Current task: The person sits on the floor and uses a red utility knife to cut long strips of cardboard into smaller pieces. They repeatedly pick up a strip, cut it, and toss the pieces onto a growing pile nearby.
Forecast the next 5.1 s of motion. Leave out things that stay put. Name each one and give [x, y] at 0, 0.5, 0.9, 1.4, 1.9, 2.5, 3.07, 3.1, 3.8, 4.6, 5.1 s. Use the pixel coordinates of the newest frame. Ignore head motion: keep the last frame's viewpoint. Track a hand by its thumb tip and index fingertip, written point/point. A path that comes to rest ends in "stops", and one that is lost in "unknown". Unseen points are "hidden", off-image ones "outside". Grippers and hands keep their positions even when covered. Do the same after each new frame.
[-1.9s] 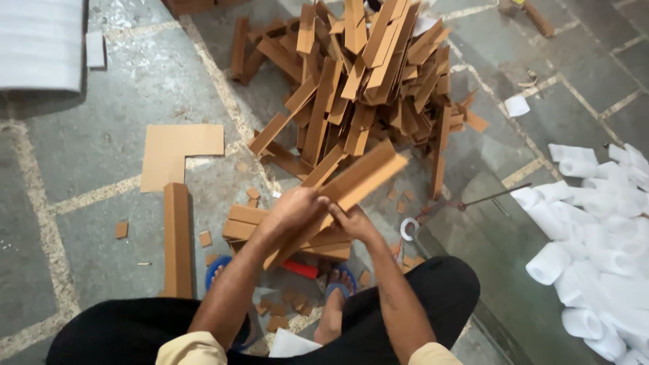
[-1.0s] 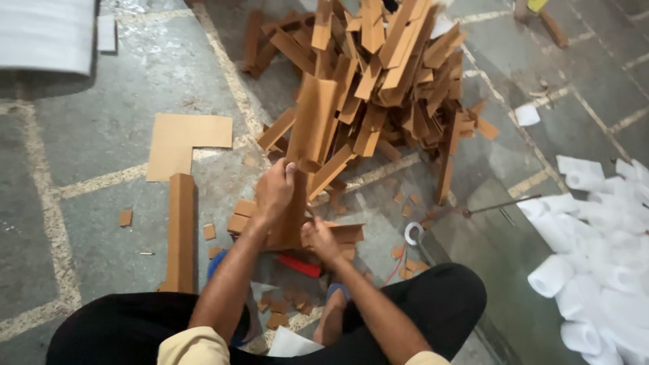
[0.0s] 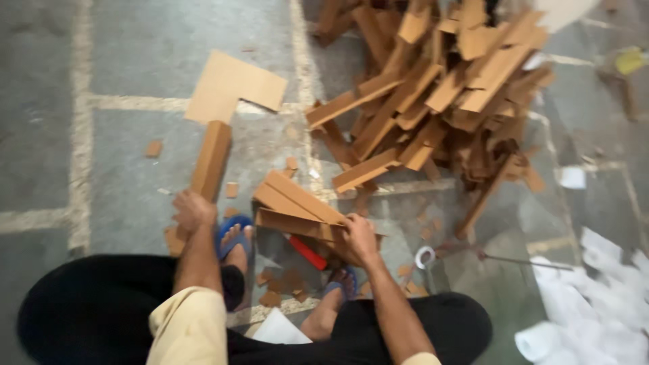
red utility knife: [306, 252] [306, 252] [306, 252] [306, 252] [306, 252] [306, 252] [306, 252] [306, 252] [299, 257] [325, 223] [324, 222]
notched cardboard template strip: [309, 227] [325, 224] [336, 223] [328, 217] [319, 214] [321, 215] [340, 214] [342, 215] [330, 207] [321, 202] [317, 199]
angled cardboard strip: [206, 177] [312, 176] [323, 208] [318, 206] [316, 204] [317, 206] [332, 207] [334, 207] [326, 207] [320, 197] [319, 198]
left hand: [209, 204]/[189, 194] [281, 179]/[289, 172] [305, 208]/[307, 203] [259, 197]/[260, 193] [256, 195]/[250, 185] [254, 194]/[252, 190] [273, 189]/[275, 177] [280, 193]/[284, 182] [308, 206]/[309, 204] stops
right hand: [342, 232]/[342, 222] [347, 224]/[344, 215] [348, 225]/[346, 216] [323, 229]/[322, 217] [372, 217]/[389, 209] [374, 220]/[376, 218] [376, 221]/[379, 216] [377, 222]/[380, 217] [308, 266]/[307, 254] [322, 232]/[328, 224] [320, 233]/[327, 229]

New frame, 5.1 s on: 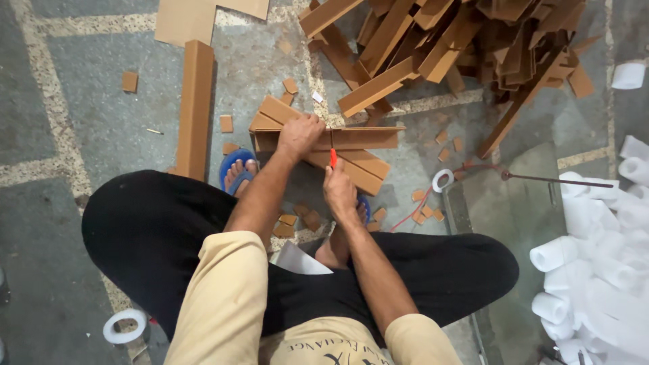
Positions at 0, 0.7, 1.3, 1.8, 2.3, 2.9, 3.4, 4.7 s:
red utility knife: [333, 156] [326, 142] [341, 161] [339, 156] [339, 155] [340, 196] stops
notched cardboard template strip: [327, 140] [323, 142] [324, 148] [327, 148] [326, 147] [339, 153] [339, 174] [352, 186]
angled cardboard strip: [327, 130] [323, 132] [324, 138] [328, 140] [328, 136] [338, 141] [347, 101] [392, 132]
left hand: [315, 131]/[316, 129] [313, 133]/[314, 129] [320, 141]/[324, 135] [321, 144]/[324, 139] [321, 143]/[323, 139] [317, 157]/[332, 141] [336, 165]/[341, 153] [393, 142]/[390, 141]
right hand: [327, 167]/[336, 162] [325, 149]/[332, 149] [334, 171]/[343, 169] [335, 166]/[344, 167] [334, 164]/[340, 165] [345, 166]/[350, 154] [379, 127]/[374, 116] [390, 150]/[384, 155]

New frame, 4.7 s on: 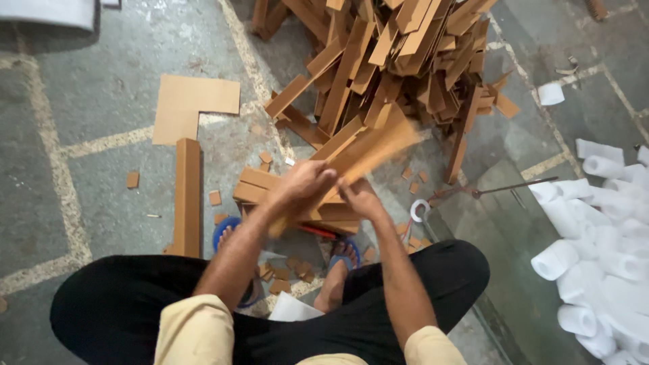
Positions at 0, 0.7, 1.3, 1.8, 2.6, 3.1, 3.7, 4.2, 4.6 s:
red utility knife: [316, 231] [316, 231] [316, 231] [316, 231] [316, 231] [316, 231] [316, 231] [316, 231] [292, 236]
notched cardboard template strip: [309, 214] [309, 214] [291, 212] [292, 214] [292, 202] [299, 200] [297, 199] [299, 206] [296, 205]
angled cardboard strip: [345, 170] [433, 30] [428, 14] [428, 14] [428, 14] [428, 14] [428, 14] hidden hidden
angled cardboard strip: [188, 198] [188, 198] [186, 199] [249, 149] [294, 193] [301, 192] [300, 192] [303, 200] [302, 201]
left hand: [330, 170]/[332, 172] [297, 138]/[294, 133] [190, 223]/[175, 220] [235, 176]/[233, 168] [248, 194]/[251, 190] [241, 194]/[235, 188] [236, 189]/[233, 187] [282, 197]/[284, 190] [283, 198]/[284, 197]
right hand: [341, 183]/[340, 188] [427, 68]/[426, 68] [319, 202]/[323, 198] [327, 210]/[320, 202] [337, 202]/[335, 196] [353, 196]/[379, 190] [352, 196]/[361, 194] [357, 204]/[363, 199] [309, 257]/[308, 247]

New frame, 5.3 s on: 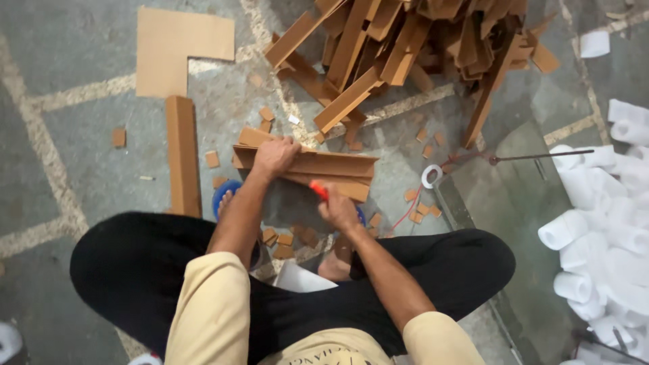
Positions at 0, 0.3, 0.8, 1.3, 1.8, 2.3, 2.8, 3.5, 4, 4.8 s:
red utility knife: [319, 190] [320, 172] [323, 177] [316, 175] [316, 175] [313, 164] [328, 182] [327, 176] [325, 176] [320, 200]
notched cardboard template strip: [306, 164] [308, 166] [311, 160] [309, 163] [310, 164] [310, 163] [309, 166] [312, 167] [315, 177] [313, 175]
angled cardboard strip: [307, 153] [307, 156] [310, 152] [308, 154] [308, 155] [309, 155] [309, 156] [311, 158] [315, 169] [321, 166]
left hand: [294, 153]/[295, 151] [296, 158]/[297, 154] [297, 156]/[298, 155] [299, 158]/[300, 156] [298, 157]/[301, 155] [301, 162]/[301, 156] [297, 162]/[303, 150] [308, 162]/[309, 158] [310, 162]/[312, 156] [298, 183]/[305, 165]
right hand: [323, 201]/[325, 185] [319, 184]/[327, 173] [319, 190]/[327, 178] [316, 187]/[324, 178] [315, 188]/[324, 180] [318, 175]/[323, 173] [326, 191]/[335, 186] [325, 186]/[335, 184] [326, 178]/[334, 177] [318, 166]/[316, 161]

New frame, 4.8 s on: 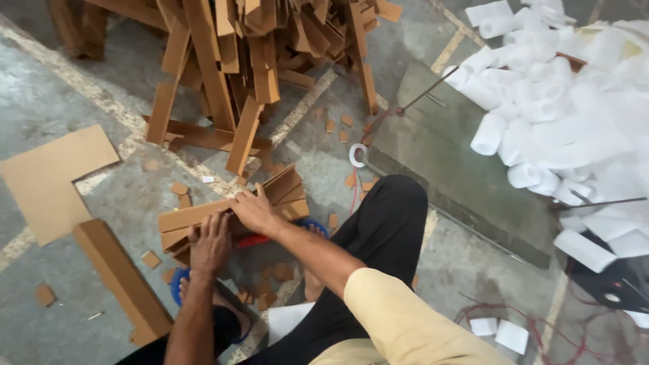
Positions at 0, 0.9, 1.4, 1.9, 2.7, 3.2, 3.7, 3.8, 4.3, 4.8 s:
notched cardboard template strip: [235, 220] [234, 230] [234, 230] [234, 230] [234, 230] [231, 220] [227, 237] [227, 233] [220, 226] [225, 220]
angled cardboard strip: [233, 210] [266, 138] [251, 158] [206, 131] outside outside hidden hidden hidden hidden
angled cardboard strip: [122, 279] [122, 279] [122, 279] [122, 279] [111, 263] [94, 236] [219, 209] [223, 211] [221, 209] [226, 203]
left hand: [226, 233]/[223, 215] [250, 175]/[254, 172] [245, 170]/[258, 172] [189, 160]/[193, 158] [133, 275]/[106, 286] [131, 250]/[98, 259] [204, 212]/[209, 205] [210, 217]/[209, 214] [157, 241]/[151, 236] [153, 240]/[149, 237]
right hand: [237, 208]/[233, 204] [265, 167]/[262, 162] [262, 166]/[261, 173] [244, 207]/[244, 194] [246, 180]/[245, 170] [261, 203]/[254, 194] [259, 210]/[248, 208] [263, 206]/[251, 202] [284, 192]/[284, 170] [283, 182]/[286, 176]

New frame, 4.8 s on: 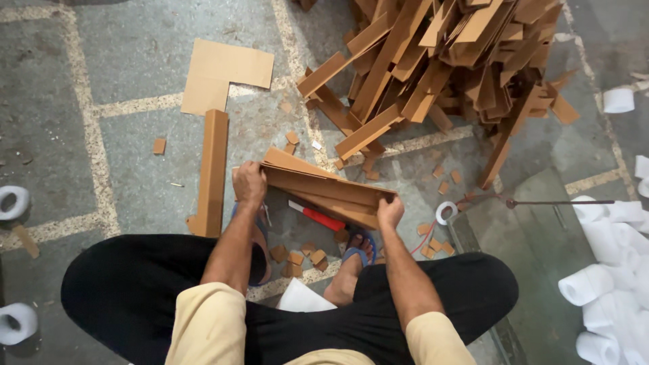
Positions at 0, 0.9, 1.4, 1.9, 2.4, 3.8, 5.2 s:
red utility knife: [319, 217] [319, 217] [310, 226] [326, 232] [336, 189] [327, 185] [338, 196]
left hand: [261, 171]/[260, 167] [305, 176]/[307, 172] [310, 179]/[312, 177] [309, 177]/[310, 176] [310, 175]/[312, 173] [315, 182]/[316, 178] [322, 177]/[324, 175]
right hand: [380, 193]/[385, 189] [378, 196]/[386, 190] [322, 235]/[320, 223] [334, 242]/[336, 234] [336, 205]/[343, 185] [329, 197]/[334, 195] [335, 207]/[344, 205]

